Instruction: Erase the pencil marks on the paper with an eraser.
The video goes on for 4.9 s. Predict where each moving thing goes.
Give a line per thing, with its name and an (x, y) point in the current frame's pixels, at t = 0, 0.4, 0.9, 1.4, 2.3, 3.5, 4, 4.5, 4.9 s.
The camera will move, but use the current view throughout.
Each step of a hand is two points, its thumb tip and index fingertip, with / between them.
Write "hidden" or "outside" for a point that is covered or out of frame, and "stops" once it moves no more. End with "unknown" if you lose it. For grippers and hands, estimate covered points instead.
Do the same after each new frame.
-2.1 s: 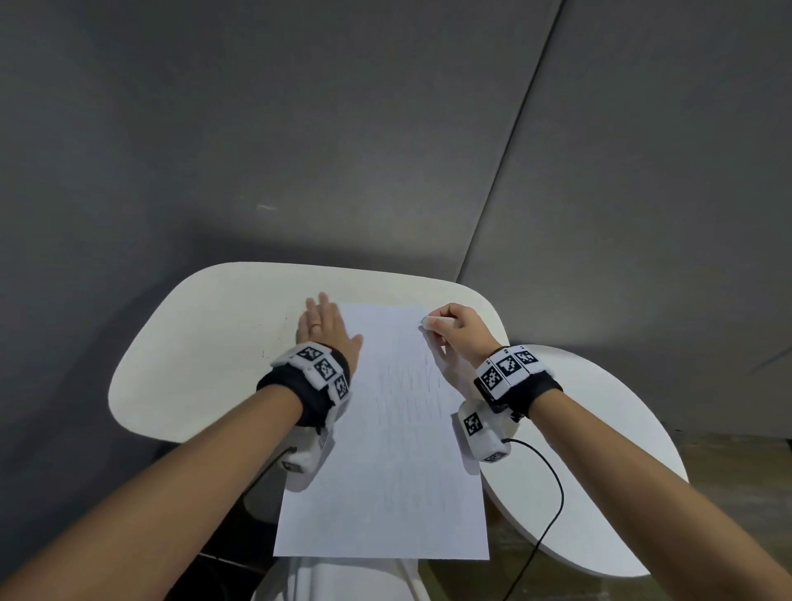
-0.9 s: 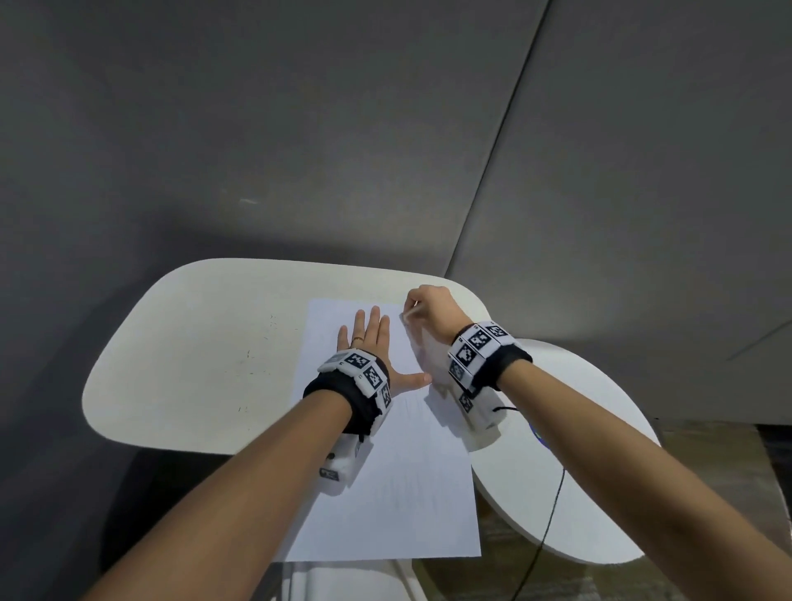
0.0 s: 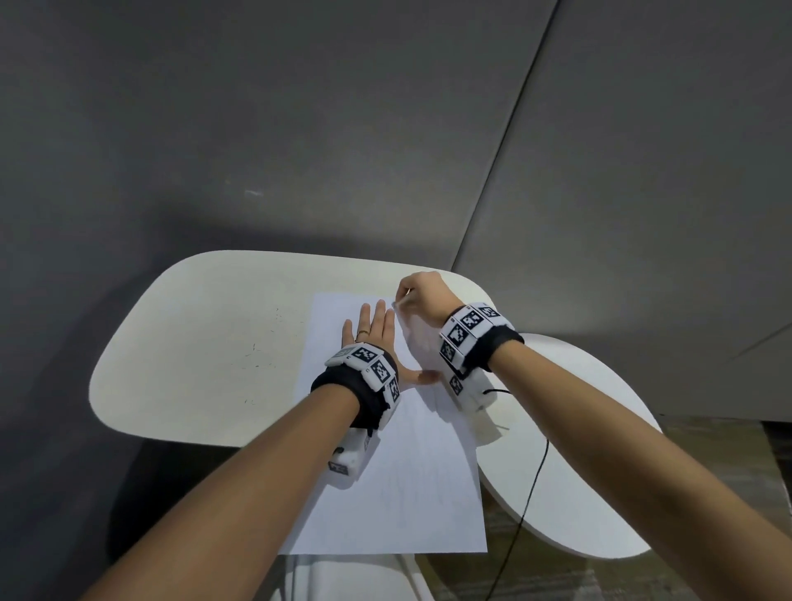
small white eraser: (403, 299) (409, 314) (442, 311) (441, 315) (438, 340) (432, 340) (426, 319) (434, 312) (437, 308)
left hand: (440, 377)/(388, 306) (437, 379)/(389, 308) (433, 375)/(431, 333) (384, 335)/(349, 303) (445, 373)/(408, 308) (449, 377)/(409, 308) (450, 377)/(409, 308) (452, 378)/(419, 308) (453, 377)/(418, 308)
right hand: (408, 308)/(403, 308) (411, 320)/(407, 320) (440, 309)/(443, 313) (440, 313)/(444, 316) (439, 348)/(442, 344) (431, 350)/(426, 344) (428, 328)/(423, 326) (434, 321)/(430, 317) (437, 318)/(432, 316)

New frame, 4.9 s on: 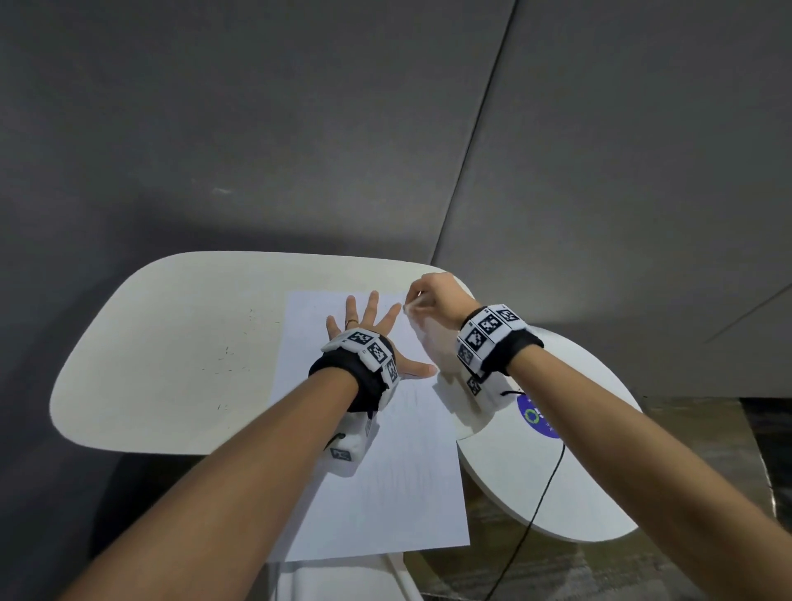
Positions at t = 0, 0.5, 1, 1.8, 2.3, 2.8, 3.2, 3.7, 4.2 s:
small white eraser: (415, 302) (419, 307) (425, 317) (418, 298) (419, 292) (419, 295) (419, 296) (419, 298) (367, 347)
left hand: (433, 371)/(396, 302) (434, 374)/(397, 303) (434, 377)/(397, 305) (403, 349)/(383, 311) (420, 341)/(415, 308) (392, 363)/(404, 330) (397, 377)/(408, 344) (379, 361)/(381, 328) (358, 402)/(338, 326)
right hand: (415, 312)/(410, 310) (423, 318)/(417, 314) (427, 326)/(422, 323) (418, 295)/(429, 297) (418, 291)/(428, 295) (418, 293)/(428, 296) (418, 295)/(427, 298) (417, 296)/(426, 298) (360, 354)/(364, 346)

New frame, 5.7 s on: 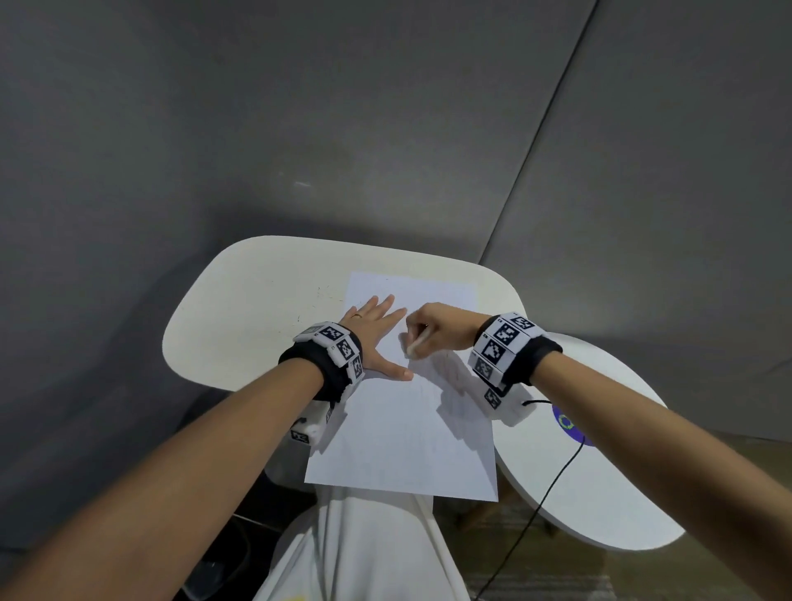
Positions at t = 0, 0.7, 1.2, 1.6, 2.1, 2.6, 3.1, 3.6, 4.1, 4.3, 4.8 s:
small white eraser: (418, 341) (420, 329) (425, 321) (426, 336) (430, 333) (435, 320) (436, 318) (442, 337) (454, 307) stops
left hand: (411, 379)/(406, 307) (424, 374)/(408, 304) (425, 374)/(412, 306) (424, 375)/(414, 306) (424, 374)/(415, 307) (424, 374)/(414, 307) (424, 377)/(413, 308) (425, 377)/(414, 307) (445, 376)/(455, 343) (424, 348)/(413, 312) (443, 374)/(455, 342)
right hand: (413, 351)/(421, 343) (416, 340)/(425, 332) (423, 333)/(426, 326) (421, 348)/(429, 342) (426, 342)/(434, 335) (430, 329)/(438, 325) (433, 331)/(440, 324) (435, 351)/(445, 343) (450, 302)/(460, 307) stops

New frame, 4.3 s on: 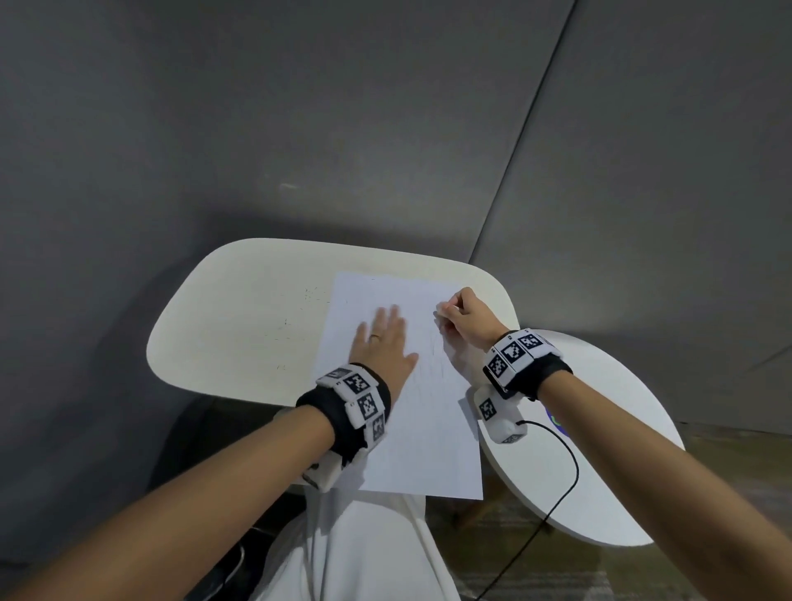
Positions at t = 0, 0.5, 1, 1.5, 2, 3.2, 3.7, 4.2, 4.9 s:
small white eraser: (443, 309) (443, 309) (416, 316) (408, 324) (440, 314) (450, 324) (447, 334) (436, 344) (431, 322)
left hand: (412, 350)/(401, 314) (431, 376)/(443, 343) (415, 354)/(391, 297) (415, 358)/(392, 298) (417, 357)/(405, 315) (434, 378)/(417, 308) (435, 381)/(426, 311) stops
right hand: (441, 302)/(452, 307) (441, 302)/(450, 307) (410, 320)/(415, 315) (403, 331)/(409, 325) (433, 318)/(445, 322) (447, 336)/(453, 329) (442, 344)/(448, 336) (431, 354)/(435, 347) (425, 334)/(434, 327)

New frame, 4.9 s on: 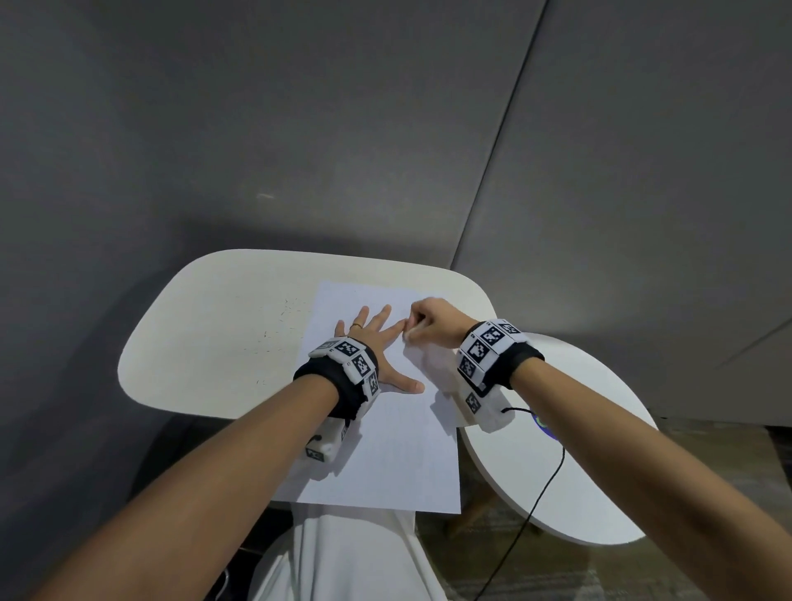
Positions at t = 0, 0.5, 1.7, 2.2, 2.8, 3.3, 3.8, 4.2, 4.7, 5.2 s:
small white eraser: (413, 330) (421, 330) (432, 306) (433, 305) (432, 313) (428, 350) (430, 351) (422, 329) (414, 346) (406, 345)
white paper sheet with pencil marks: (371, 387) (371, 387) (371, 387) (371, 387) (371, 389) (378, 363) stops
left hand: (421, 390)/(407, 318) (421, 389)/(406, 318) (403, 352)/(385, 319) (430, 372)/(438, 342) (402, 390)/(389, 335) (405, 376)/(392, 317) (404, 384)/(396, 320) (405, 387)/(401, 324) (404, 388)/(399, 323) (403, 388)/(386, 317)
right hand: (408, 341)/(416, 334) (416, 338)/(425, 333) (429, 301)/(432, 300) (431, 302)/(434, 300) (422, 315)/(433, 317) (421, 357)/(431, 348) (422, 359)/(432, 351) (418, 339)/(427, 333) (413, 351)/(410, 347) (405, 352)/(407, 349)

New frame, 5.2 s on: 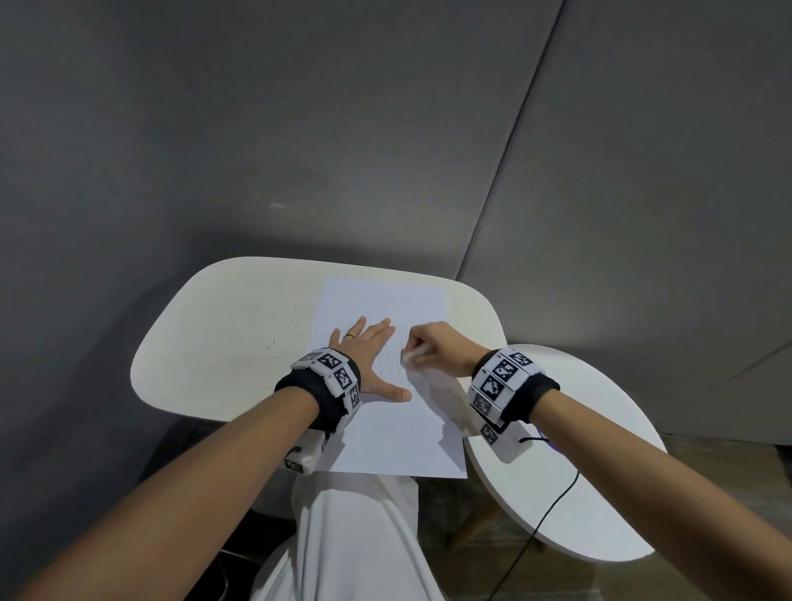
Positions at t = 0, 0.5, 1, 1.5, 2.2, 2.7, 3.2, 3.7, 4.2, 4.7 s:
small white eraser: (412, 354) (409, 338) (419, 329) (429, 316) (400, 349) (399, 347) (399, 363) (392, 364) (380, 357) (371, 342)
left hand: (409, 397)/(393, 326) (407, 398)/(393, 328) (405, 396)/(391, 329) (415, 380)/(406, 342) (375, 394)/(365, 322) (374, 403)/(366, 327) (373, 401)/(365, 329) stops
right hand: (412, 361)/(414, 359) (408, 345)/(407, 341) (415, 335)/(419, 335) (425, 313)/(435, 328) (401, 356)/(400, 353) (399, 359)/(401, 353) (395, 373)/(397, 367) (387, 371)/(390, 366) (376, 367)/(379, 362) (370, 357)/(370, 351)

